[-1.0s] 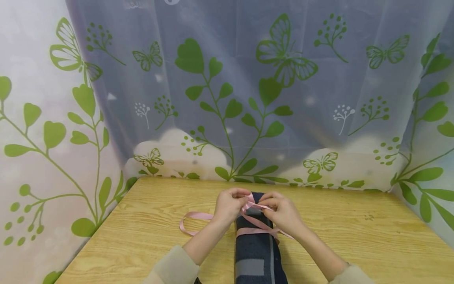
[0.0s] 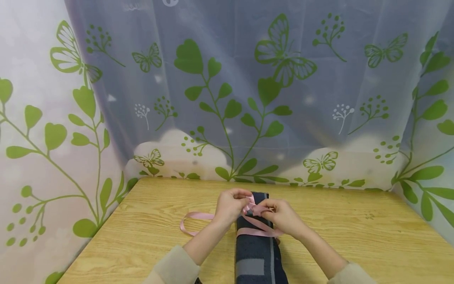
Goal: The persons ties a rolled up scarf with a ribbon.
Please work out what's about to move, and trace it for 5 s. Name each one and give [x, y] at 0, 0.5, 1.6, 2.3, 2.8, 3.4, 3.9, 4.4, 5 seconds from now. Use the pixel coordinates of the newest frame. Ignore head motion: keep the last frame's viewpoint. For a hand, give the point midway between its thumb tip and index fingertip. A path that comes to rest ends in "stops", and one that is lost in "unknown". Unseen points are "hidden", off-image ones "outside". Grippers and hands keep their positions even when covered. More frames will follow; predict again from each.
left hand: [250, 194] [250, 194] [249, 197] [249, 202] [249, 201] [247, 201] [245, 202] [243, 201] [241, 200]
right hand: [256, 208] [254, 209] [253, 199] [252, 203] [252, 210] [255, 215] [258, 214] [265, 210] [273, 209]

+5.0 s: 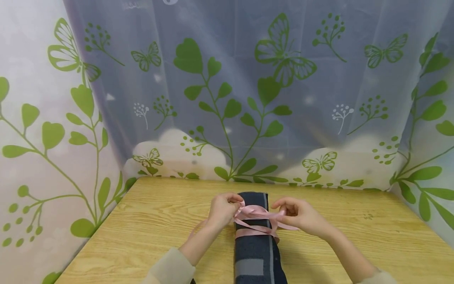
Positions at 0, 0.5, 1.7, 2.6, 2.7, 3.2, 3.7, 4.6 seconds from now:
left hand: [240, 200] [238, 199] [239, 199] [236, 197] [236, 197] [233, 196] [232, 196] [223, 193]
right hand: [272, 209] [282, 214] [301, 221] [310, 210] [312, 209] [330, 211] [334, 200] [350, 193]

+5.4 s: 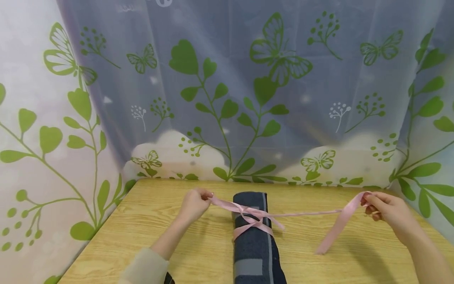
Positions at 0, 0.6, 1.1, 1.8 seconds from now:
left hand: [212, 196] [205, 199] [196, 197] unknown

